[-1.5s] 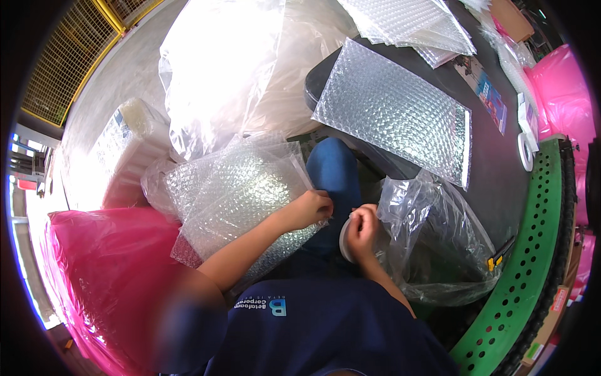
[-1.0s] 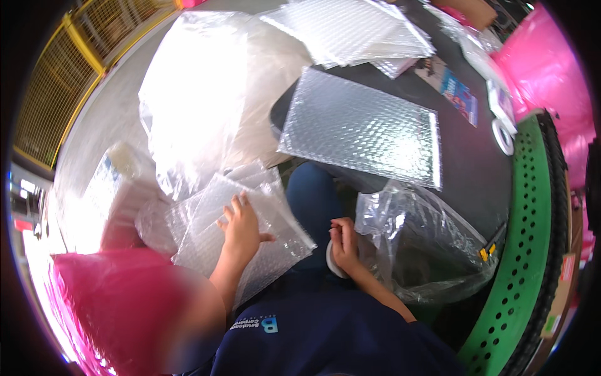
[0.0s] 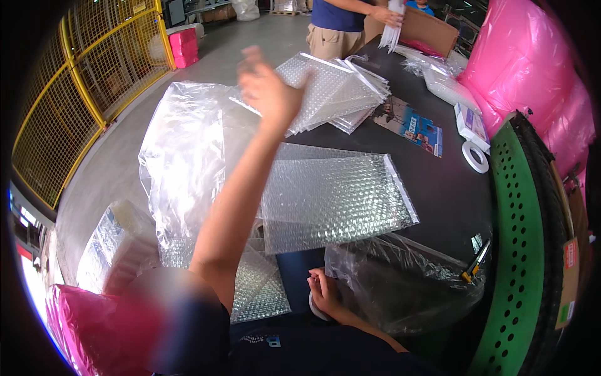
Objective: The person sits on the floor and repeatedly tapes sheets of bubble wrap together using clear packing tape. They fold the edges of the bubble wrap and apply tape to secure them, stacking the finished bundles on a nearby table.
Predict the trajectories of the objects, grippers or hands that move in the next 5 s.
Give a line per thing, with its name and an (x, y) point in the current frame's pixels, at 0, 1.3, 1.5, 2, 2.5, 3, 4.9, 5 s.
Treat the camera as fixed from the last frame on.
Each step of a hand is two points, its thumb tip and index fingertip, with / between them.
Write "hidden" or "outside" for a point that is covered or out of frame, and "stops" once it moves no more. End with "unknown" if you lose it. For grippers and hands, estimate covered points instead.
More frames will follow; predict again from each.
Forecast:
stack of bubble wrap pouches: (319, 90) (343, 87) (362, 76) (334, 193) (404, 132) (417, 166) (439, 159) (439, 159)
stack of bubble wrap pouches: (351, 120) (351, 120) (351, 120) (351, 120) (351, 120) (351, 120) (331, 62) (330, 64)
left hand: (317, 82)/(260, 62) (327, 93)/(323, 103) (311, 84)/(313, 95) (263, 201)/(267, 198) (329, 177)/(312, 124) (342, 216)/(323, 117) (298, 76)/(290, 67) (288, 81)/(281, 67)
right hand: (308, 280)/(310, 272) (296, 281)/(300, 277) stops

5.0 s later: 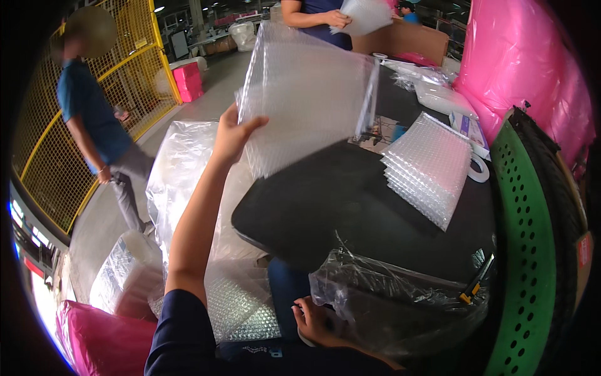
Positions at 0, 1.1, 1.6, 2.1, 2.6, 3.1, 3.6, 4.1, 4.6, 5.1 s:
white tape roll: (310, 334) hidden (308, 330) (322, 329) (321, 328) (318, 328) (324, 327) (340, 334) (278, 324) (275, 323)
stack of bubble wrap pouches: (308, 96) (392, 91) (433, 147) stops
bubble wrap pouch: hidden hidden hidden (235, 305) (247, 311) (190, 274) (246, 310) (250, 308) (214, 318) (214, 318)
left hand: (266, 119)/(260, 106) (376, 102)/(367, 106) (405, 221)/(401, 183) (238, 302)/(220, 260) (239, 300)/(227, 271) (158, 281)/(164, 278) (250, 326)/(262, 340) (260, 287)/(236, 258) (264, 319)/(259, 293) (278, 306)/(272, 295)
right hand: (294, 309)/(297, 304) (291, 307)/(296, 303) (292, 307)/(294, 305) (302, 304)/(304, 302) (307, 303)/(306, 300) (313, 300)/(308, 299) (323, 300)/(318, 295) (342, 305)/(338, 311) (272, 296)/(281, 302) (251, 294)/(252, 288)

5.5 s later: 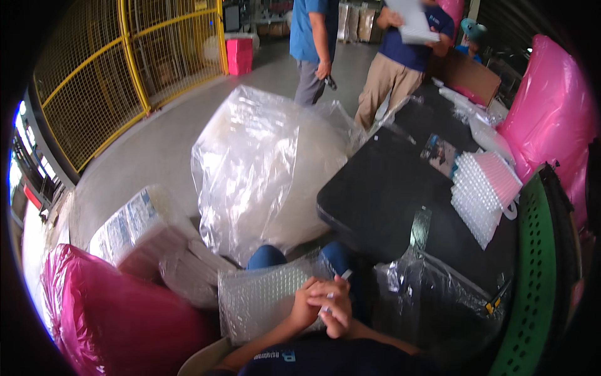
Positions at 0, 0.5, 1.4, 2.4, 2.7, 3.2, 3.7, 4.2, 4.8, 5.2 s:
white tape roll: (328, 308) (324, 308) (360, 295) (352, 327) (351, 325) (349, 323) (351, 324) (358, 331) (362, 329) (356, 316)
bubble wrap pouch: (270, 299) (270, 299) (263, 312) (266, 311) (266, 311) (268, 310) (268, 311) (268, 312) (264, 307) (263, 310)
left hand: (329, 294)/(331, 287) (323, 311)/(330, 294) (263, 286)/(260, 270) (286, 264)/(285, 248) (289, 262)/(285, 247) (290, 262)/(284, 245) (290, 262)/(285, 245) (291, 265)/(284, 236) (331, 315)/(332, 308) (330, 312)/(331, 307)
right hand: (322, 315)/(309, 300) (334, 308)/(338, 294) (360, 295)/(369, 291) (343, 330)/(336, 315) (341, 328)/(338, 313) (339, 323)/(338, 312) (339, 322)/(338, 311) (337, 320)/(336, 309) (344, 318)/(343, 308) (341, 311)/(341, 301)

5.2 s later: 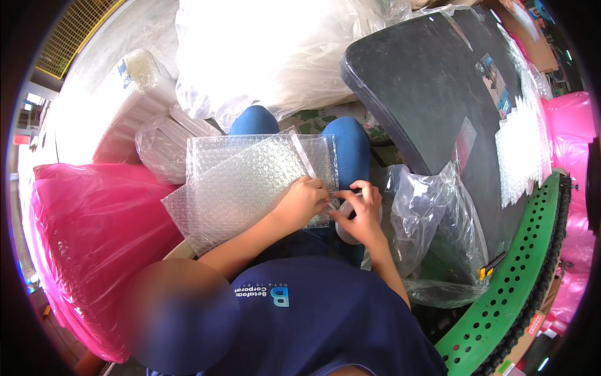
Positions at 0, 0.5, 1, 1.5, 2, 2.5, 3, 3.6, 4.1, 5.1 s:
white tape roll: (352, 221) (367, 217) (367, 219) (357, 221) (358, 217) (361, 216) (352, 219) (350, 219) (362, 209) hidden
bubble wrap pouch: (244, 193) (244, 193) (242, 193) (238, 191) (245, 204) (426, 81) (409, 84) stops
bubble wrap pouch: (317, 160) (317, 160) (317, 160) (317, 160) (317, 160) (317, 160) (317, 160) (247, 186) (237, 194) (243, 197)
left hand: (323, 207)/(326, 201) (321, 204)/(322, 200) (320, 204)/(320, 200) (308, 215)/(314, 186) (270, 181)/(256, 160) (480, 74)/(509, 40) (306, 178)/(308, 154) (244, 152)/(225, 135) (323, 194)/(313, 197) (269, 127)/(267, 127)
right hand: (336, 209)/(339, 197) (329, 206)/(331, 204) (336, 197)/(339, 196) (344, 191)/(348, 194) (337, 197)/(335, 178) (329, 194)/(325, 178) (345, 201)/(337, 179) (365, 213)/(362, 191) (376, 210)/(375, 195) (325, 212)/(324, 197)

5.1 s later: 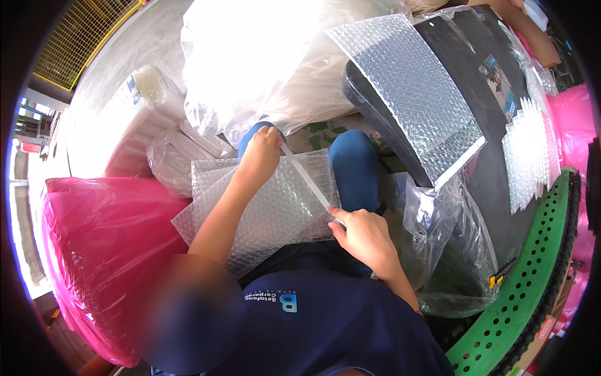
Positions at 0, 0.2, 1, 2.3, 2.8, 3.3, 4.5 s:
white tape roll: hidden hidden (354, 247) (361, 225) (368, 217) (367, 219) (349, 229)
bubble wrap pouch: (254, 211) (252, 213) (253, 212) (253, 201) (252, 198) (251, 201) (290, 183)
left hand: (277, 142)/(275, 142) (275, 144)/(274, 142) (276, 144)/(274, 142) (325, 207)/(323, 204) (321, 199)/(321, 196) (324, 198)/(325, 195) (285, 153)/(295, 136)
right hand: (333, 225)/(333, 211) (332, 223)/(332, 209) (329, 217)/(331, 208) (335, 210)/(338, 202) (327, 207)/(331, 204) (332, 208)/(336, 207) (340, 195)/(341, 192)

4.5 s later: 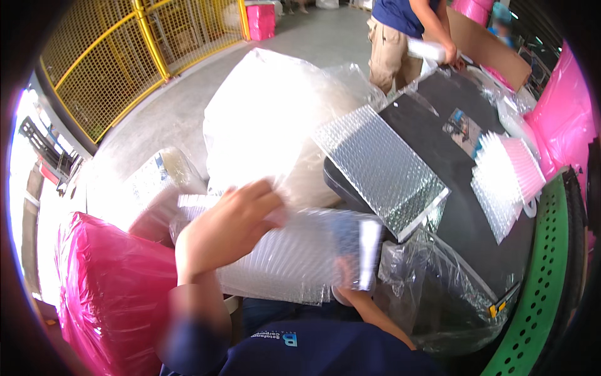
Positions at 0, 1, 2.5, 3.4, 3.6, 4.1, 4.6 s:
white tape roll: (346, 293) (350, 284) hidden hidden hidden hidden (358, 300)
bubble wrap pouch: (286, 252) (387, 150) stops
left hand: (277, 224)/(283, 213) (287, 263)/(272, 229) (304, 225)/(305, 213) (305, 222)/(306, 212) (306, 223)/(307, 212) (302, 221)/(301, 206) (325, 287)/(328, 281)
right hand: (335, 266)/(335, 263) (345, 271)/(341, 251) (323, 300)/(329, 285) (321, 293)/(334, 294) (320, 292)/(333, 293) (320, 292)/(332, 292) (341, 286)/(343, 279)

